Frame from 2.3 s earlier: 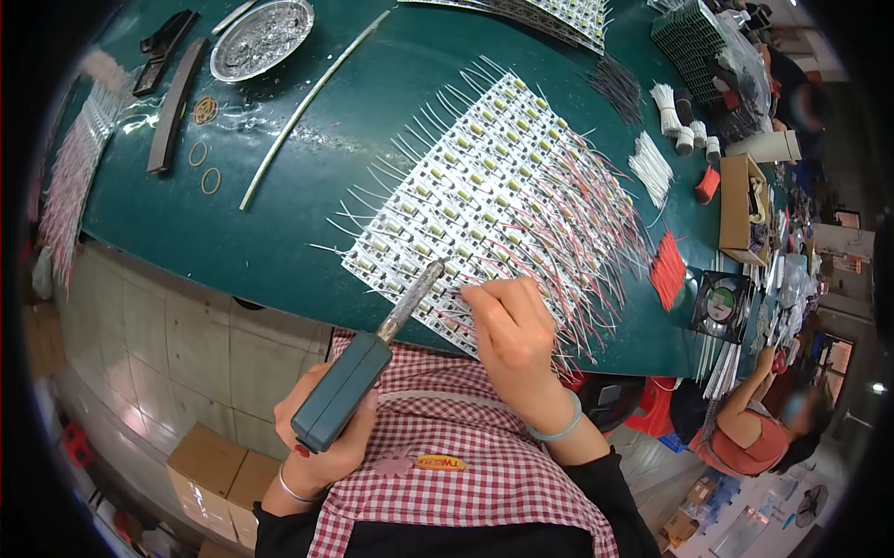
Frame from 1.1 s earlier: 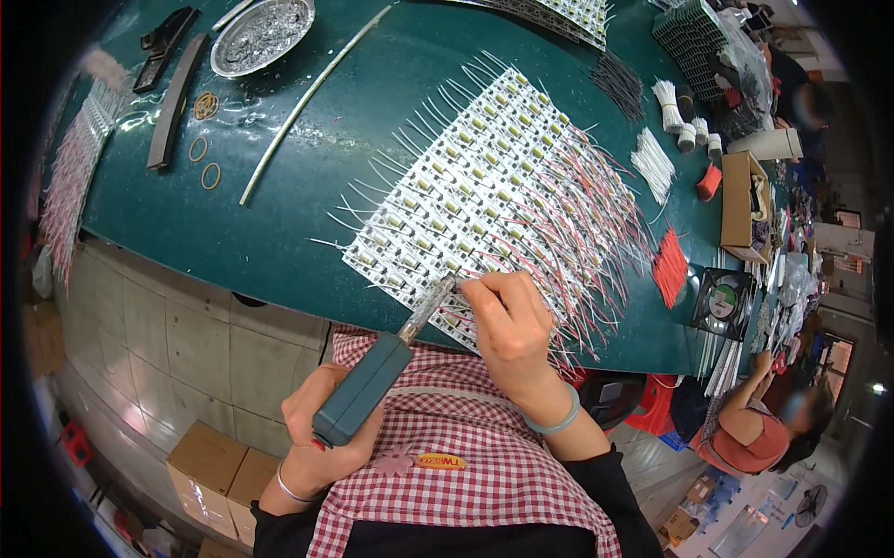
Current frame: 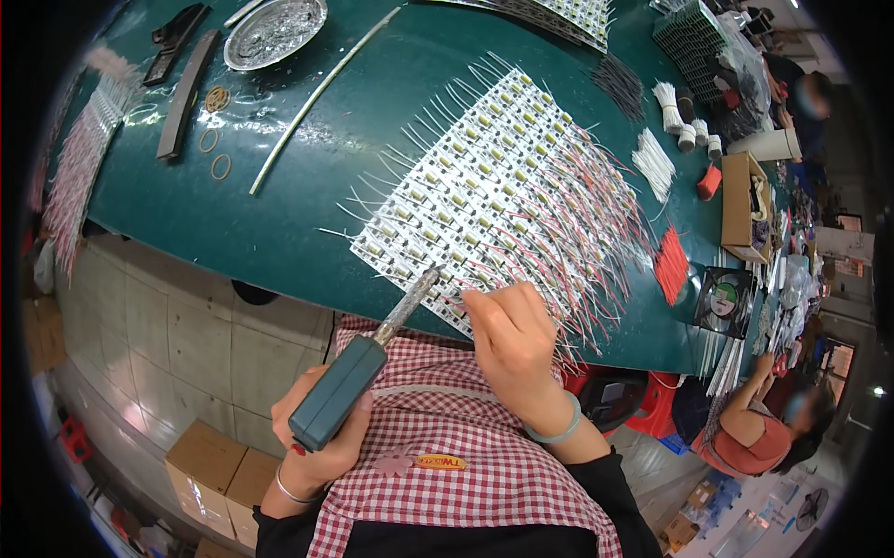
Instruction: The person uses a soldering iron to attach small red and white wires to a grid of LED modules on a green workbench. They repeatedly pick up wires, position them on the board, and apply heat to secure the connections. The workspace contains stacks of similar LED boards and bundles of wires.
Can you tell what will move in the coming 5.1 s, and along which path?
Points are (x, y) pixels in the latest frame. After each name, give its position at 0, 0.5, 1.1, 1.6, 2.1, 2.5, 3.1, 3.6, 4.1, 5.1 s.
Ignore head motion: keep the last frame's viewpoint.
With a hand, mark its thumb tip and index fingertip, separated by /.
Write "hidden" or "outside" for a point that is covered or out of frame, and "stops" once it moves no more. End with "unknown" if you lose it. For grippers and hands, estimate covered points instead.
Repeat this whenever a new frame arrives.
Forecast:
dark teal soldering gun: (353, 372) (362, 379) (356, 379) (346, 381) (347, 391) (353, 390) (294, 376) (100, 172) (129, 140) (148, 132)
long thin white stick: (314, 93) (314, 93) (314, 93) (314, 93) (314, 93) (314, 93) (314, 93) (314, 93) (314, 93) (342, 66)
left hand: (363, 397)/(353, 378) (367, 403)/(358, 385) (364, 399)/(357, 386) (356, 405)/(346, 387) (354, 412)/(345, 397) (360, 414)/(347, 393) (314, 404)/(296, 375) (131, 171)/(126, 167) (141, 149)/(150, 147) (311, 132)/(293, 121)
right hand: (475, 312)/(471, 297) (471, 308)/(465, 293) (475, 313)/(465, 292) (471, 314)/(467, 299) (454, 316)/(448, 306) (455, 316)/(449, 306) (454, 320)/(448, 305) (459, 330)/(457, 320) (591, 258)/(598, 261) (504, 188)/(526, 126)

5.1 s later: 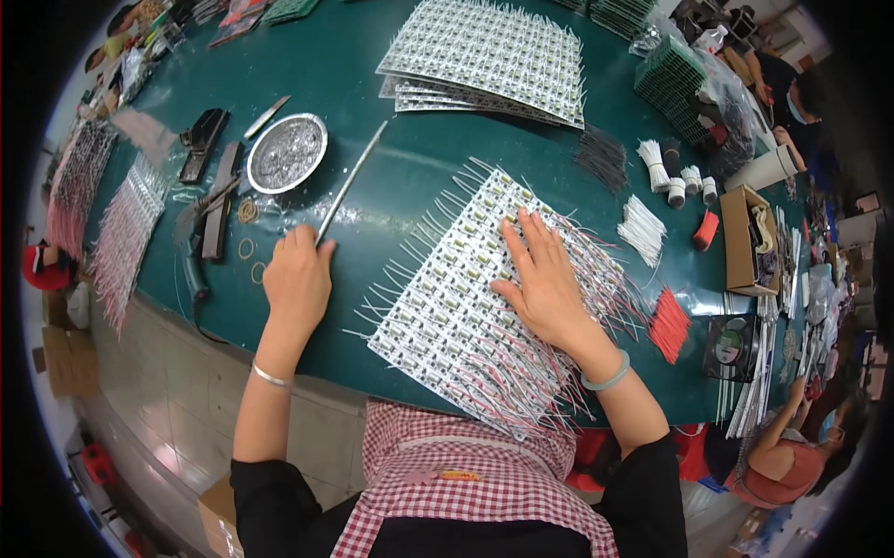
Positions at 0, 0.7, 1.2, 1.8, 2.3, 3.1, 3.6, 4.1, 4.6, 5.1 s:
long thin white stick: (346, 186) (364, 415) (372, 402) (400, 345) (406, 341) (393, 356) (392, 348) (376, 329) (451, 255) (470, 245)
left hand: (330, 243)/(314, 233) (337, 465)/(341, 473) (344, 451)/(346, 461) (361, 403)/(360, 401) (363, 401)/(363, 396) (347, 415)/(346, 411) (347, 410)/(348, 406) (345, 397)/(347, 392) (410, 317)/(404, 310) (425, 314)/(414, 317)

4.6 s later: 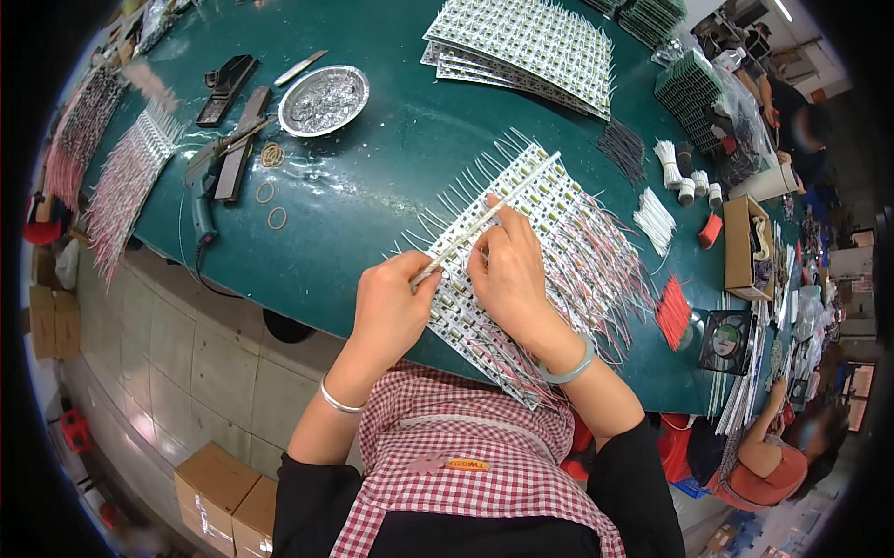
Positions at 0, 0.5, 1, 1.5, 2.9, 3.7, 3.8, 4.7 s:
long thin white stick: (486, 215) (501, 210) (489, 202) (475, 200) (425, 212) (419, 293) (417, 294) (459, 265)
left hand: (435, 275)/(428, 268) (448, 275)/(435, 278) (446, 269)/(437, 272) (442, 264)/(428, 265) (395, 290)/(397, 292) (379, 356)/(379, 344) (377, 353)/(378, 340) (398, 336)/(402, 320)
right hand: (481, 250)/(485, 240) (473, 258)/(480, 249) (469, 247)/(473, 239) (463, 246)/(466, 233) (464, 259)/(473, 242) (528, 256)/(528, 238) (526, 258)/(525, 239) (528, 269)/(520, 241)

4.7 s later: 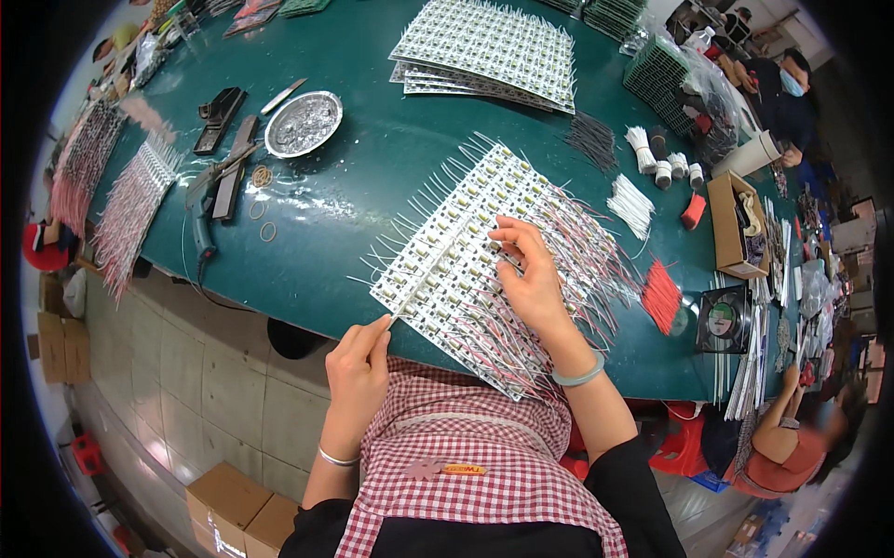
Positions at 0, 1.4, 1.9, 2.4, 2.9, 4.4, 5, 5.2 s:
long thin white stick: (436, 264) (466, 259) (461, 263) (467, 265) (471, 269) (437, 261) (439, 255) (449, 247)
left hand: (383, 334)/(385, 319) (408, 331)/(415, 311) (407, 337)/(419, 311) (408, 355)/(427, 313) (414, 369)/(430, 319) (369, 353)/(388, 320) (378, 346)/(397, 307) (389, 335)/(409, 296)
right hand: (504, 263)/(493, 236) (515, 263)/(505, 219) (514, 263)/(491, 235) (509, 260)/(491, 240) (495, 291)/(484, 255) (479, 224)/(485, 222) (520, 220)/(519, 210) (535, 221)/(536, 208)

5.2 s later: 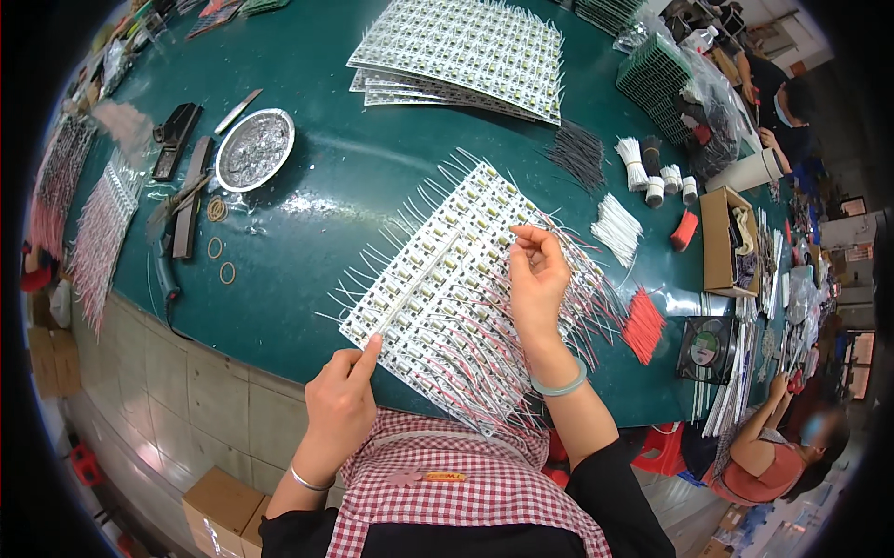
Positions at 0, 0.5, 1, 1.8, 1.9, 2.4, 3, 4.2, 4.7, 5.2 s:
long thin white stick: (419, 280) (432, 257) (465, 228) (454, 238) (446, 236) (445, 241) (455, 231) (456, 228) (479, 219) (494, 222)
left hand: (361, 373)/(378, 337) (369, 354)/(389, 321) (404, 313)/(429, 277) (386, 332)/(410, 294) (386, 334)/(409, 294) (381, 332)/(403, 293) (388, 324)/(411, 286) (390, 330)/(412, 288) (415, 303)/(441, 262) (434, 287)/(454, 258)
right hand: (513, 247)/(514, 233) (509, 249)/(510, 235) (503, 250)/(505, 237) (505, 195)/(507, 184) (500, 192)/(503, 182) (489, 193)/(491, 183) (509, 190)/(510, 192) (508, 194)/(510, 187) (547, 197)/(548, 183) (545, 207)/(530, 179)

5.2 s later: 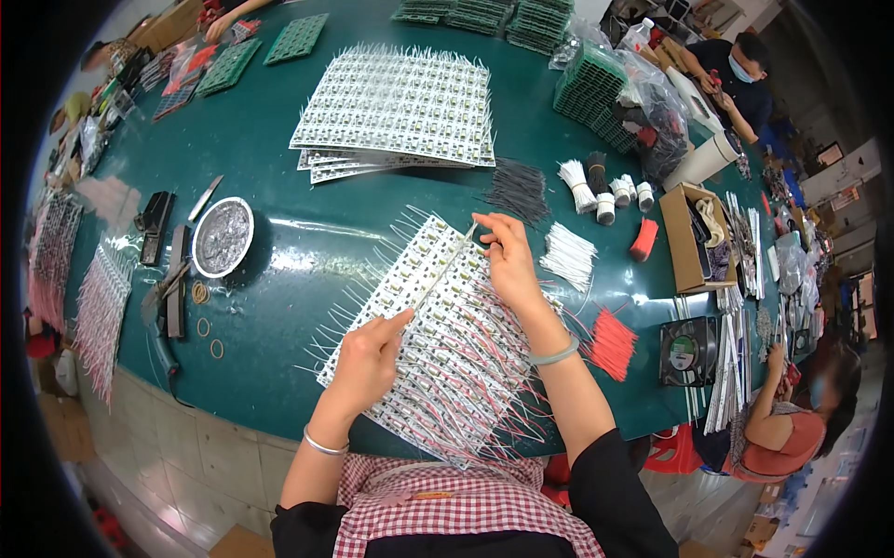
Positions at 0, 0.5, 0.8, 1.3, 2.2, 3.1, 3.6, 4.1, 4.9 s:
long thin white stick: (441, 272) (456, 295) (447, 278) (446, 279) (450, 284) (298, 255) (292, 255) (287, 283) (287, 283)
left hand: (396, 339)/(409, 311) (412, 351)/(431, 327) (407, 341)/(421, 314) (405, 345)/(425, 311) (410, 355)/(429, 313) (284, 347)/(285, 315) (266, 331)/(265, 303) (404, 404)/(419, 374) (231, 347)/(224, 322)
right hand: (495, 245)/(475, 222) (481, 254)/(475, 241) (479, 241)/(477, 228) (467, 252)/(471, 239) (473, 255)/(476, 253) (443, 363)/(437, 317) (495, 506)/(483, 508) (547, 471)/(537, 470) (606, 331)/(601, 321)

